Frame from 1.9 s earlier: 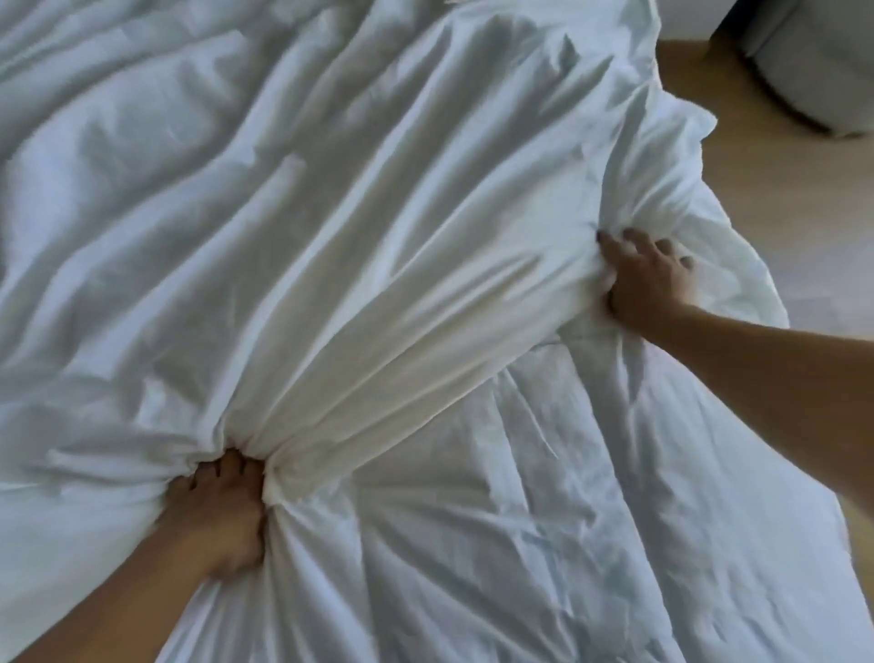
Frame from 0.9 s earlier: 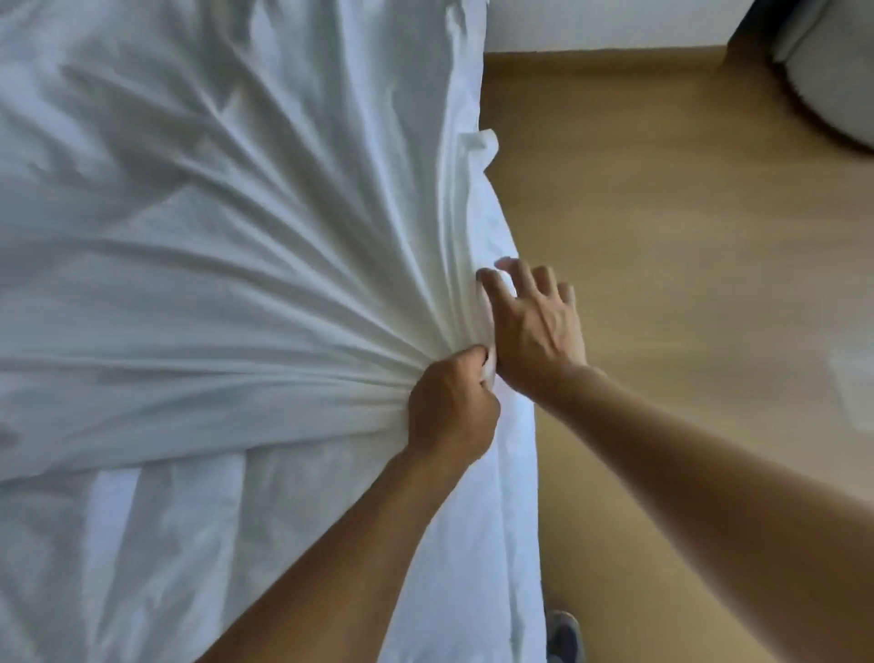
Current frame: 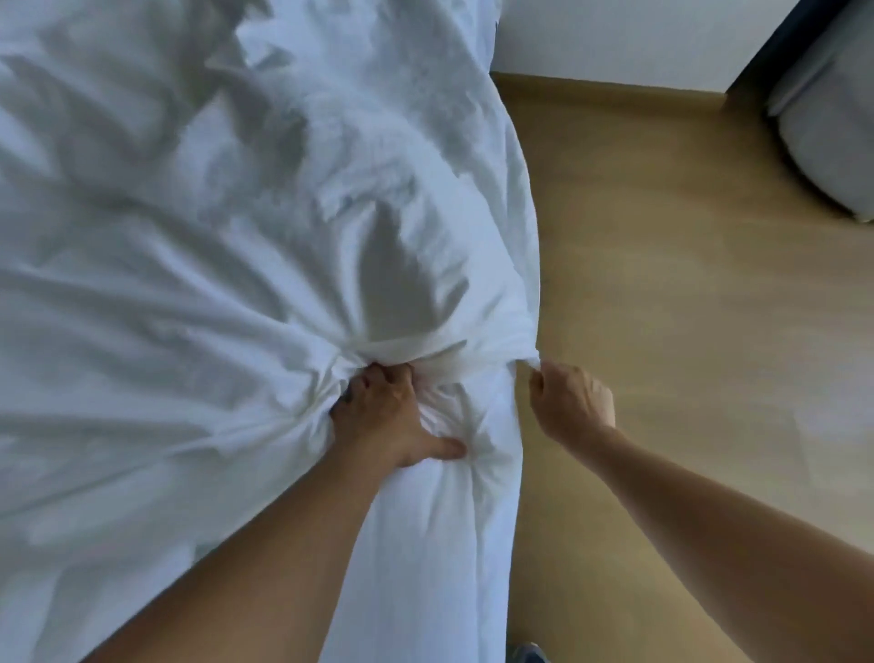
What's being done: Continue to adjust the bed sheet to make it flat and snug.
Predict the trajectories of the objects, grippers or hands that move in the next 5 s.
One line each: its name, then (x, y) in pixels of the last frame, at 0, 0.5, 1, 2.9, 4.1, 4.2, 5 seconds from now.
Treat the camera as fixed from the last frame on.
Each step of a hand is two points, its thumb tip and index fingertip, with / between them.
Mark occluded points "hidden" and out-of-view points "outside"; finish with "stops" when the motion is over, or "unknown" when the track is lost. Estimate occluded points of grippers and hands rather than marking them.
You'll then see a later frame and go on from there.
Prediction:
white duvet cover sheet: (246, 205) (269, 193) (280, 229) (196, 116) (192, 3) (185, 17) (149, 29)
white quilted duvet: (410, 561) (413, 534) (402, 592) hidden hidden hidden hidden
left hand: (469, 451)/(394, 369) (461, 441)/(396, 369) (464, 438)/(393, 368) (394, 252)/(388, 238) (339, 67)/(346, 62) (308, 96)/(284, 71) (303, 127)/(252, 86)
right hand: (541, 374)/(544, 379) (522, 312)/(520, 319) (486, 332)/(496, 354) (522, 382)/(539, 389) (343, 52)/(388, 99) (309, 79)/(367, 127) (353, 101)/(386, 99)

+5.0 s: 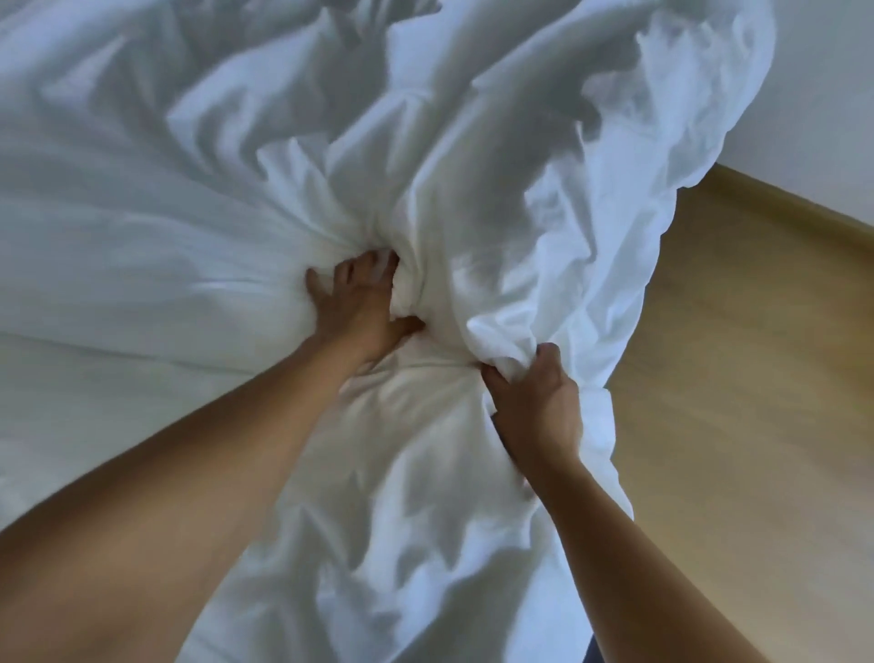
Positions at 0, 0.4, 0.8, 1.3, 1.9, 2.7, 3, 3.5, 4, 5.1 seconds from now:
white duvet cover sheet: (300, 219) (300, 235) (343, 240) (356, 240) (384, 243) (357, 243) (341, 255) (355, 271) (383, 249) (394, 241)
left hand: (427, 321)/(391, 249) (477, 301)/(439, 262) (513, 384)/(466, 360) (496, 381)/(502, 383) (558, 375)/(577, 392) (461, 338)/(431, 334) (469, 372)/(450, 383) (544, 461)/(543, 463) (519, 366)/(503, 358) (523, 308)/(521, 310)
right hand: (487, 360)/(525, 367) (597, 296)/(597, 356) (523, 299)/(520, 327) (568, 365)/(587, 386) (591, 326)/(584, 366) (492, 412)/(466, 385) (565, 382)/(602, 377) (538, 385)/(545, 408) (576, 347)/(567, 341) unknown

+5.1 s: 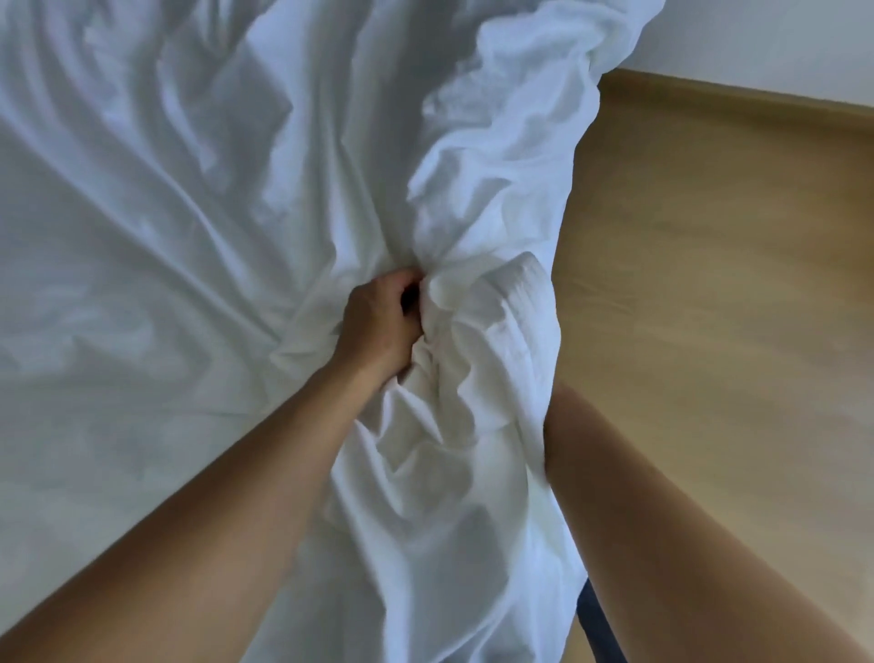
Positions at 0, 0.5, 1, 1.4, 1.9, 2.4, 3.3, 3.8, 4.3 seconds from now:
white duvet cover sheet: (273, 260) (278, 262) (274, 228) (271, 103) outside (338, 50) (314, 150) (339, 143) (301, 255)
left hand: (421, 295)/(423, 296) (160, 283)/(145, 270) (405, 370)/(411, 371) (480, 158)/(428, 121) (529, 156)/(516, 150) (506, 151)/(509, 148) (525, 210)/(494, 228) (521, 230)/(515, 204) (278, 376)/(265, 377)

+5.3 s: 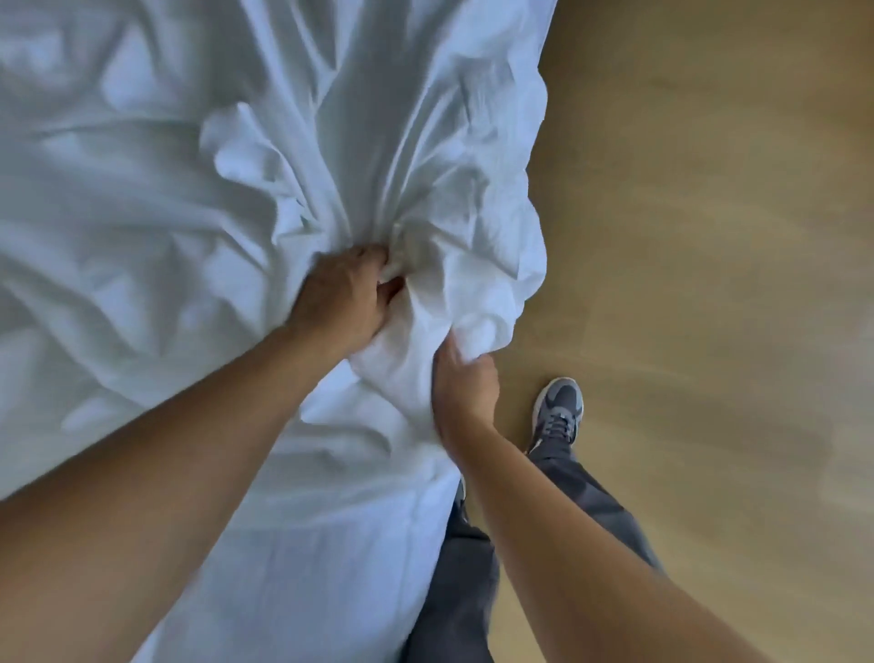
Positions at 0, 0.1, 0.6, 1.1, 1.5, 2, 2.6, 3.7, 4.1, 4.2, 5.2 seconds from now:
white duvet cover sheet: (246, 191) (229, 196) (219, 227) (247, 319) (192, 326) (99, 374) (76, 353) outside outside outside outside
left hand: (400, 280)/(383, 269) (382, 274)/(366, 270) (380, 515)/(377, 455) (374, 510)/(340, 479) (304, 520)/(327, 487) (260, 634)/(241, 618) (200, 550)/(199, 525) outside outside outside outside
right hand: (468, 334)/(470, 340) (466, 340)/(458, 367) (451, 445)/(446, 439) (420, 422)/(434, 410) (482, 514)/(487, 508) (323, 622)/(315, 620) (208, 584)/(220, 537) outside outside outside outside

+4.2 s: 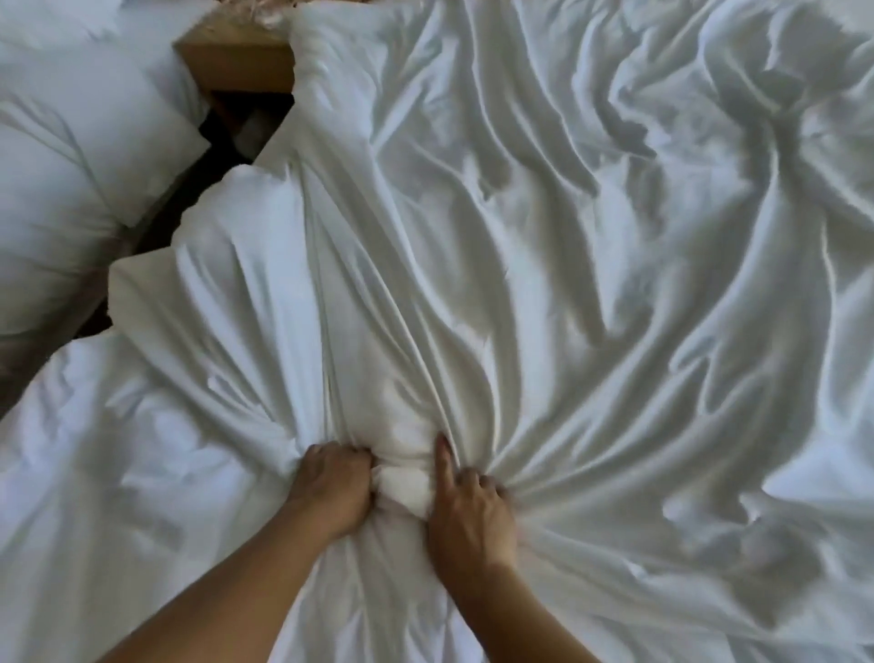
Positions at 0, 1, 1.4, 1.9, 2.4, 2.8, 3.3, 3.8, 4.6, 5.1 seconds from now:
white duvet cover sheet: (546, 287) (445, 266) (337, 278) (215, 299) (12, 428) outside (54, 377) (191, 289) (206, 245) (123, 225)
white quilted duvet: (178, 533) (178, 533) (45, 608) (122, 586) (157, 588) (137, 610) (164, 617) outside (176, 536) (139, 527)
left hand: (361, 476)/(363, 467) (164, 361)/(168, 336) (154, 388)/(161, 372) (108, 364)/(124, 345) (12, 409)/outside (1, 451)/(4, 457) (31, 367)/(90, 316) (159, 385)/(217, 342) (148, 366)/(209, 341) (73, 318)/(85, 320)
right hand: (446, 494)/(445, 428) (382, 567)/(403, 529) (97, 430)/(128, 363) (104, 432)/(150, 406) (140, 427)/(162, 416) (115, 426)/(144, 398) (140, 429)/(176, 410) (133, 425)/(176, 414) (182, 294)/(226, 285) (175, 269)/(195, 301)

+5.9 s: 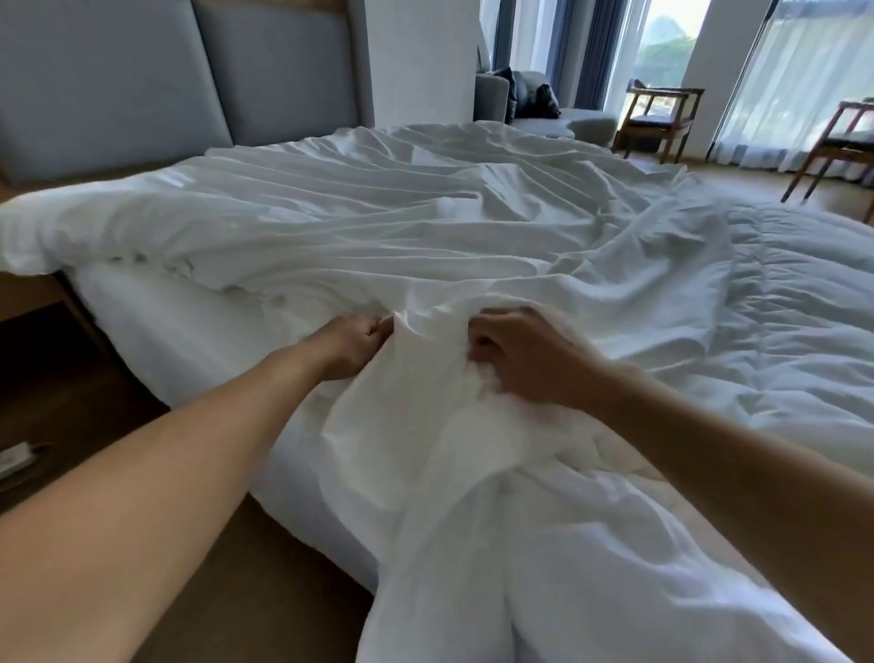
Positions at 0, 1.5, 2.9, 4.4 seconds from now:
white duvet cover sheet: (451, 226) (481, 215) (467, 223) (450, 220)
white quilted duvet: (765, 396) (653, 486) (603, 472) (596, 459)
left hand: (394, 315)/(392, 342) (470, 309)/(443, 278) (385, 350)/(363, 343) (403, 340)/(373, 319)
right hand: (474, 348)/(488, 355) (473, 341)/(470, 315) (422, 357)/(422, 321) (440, 324)/(405, 303)

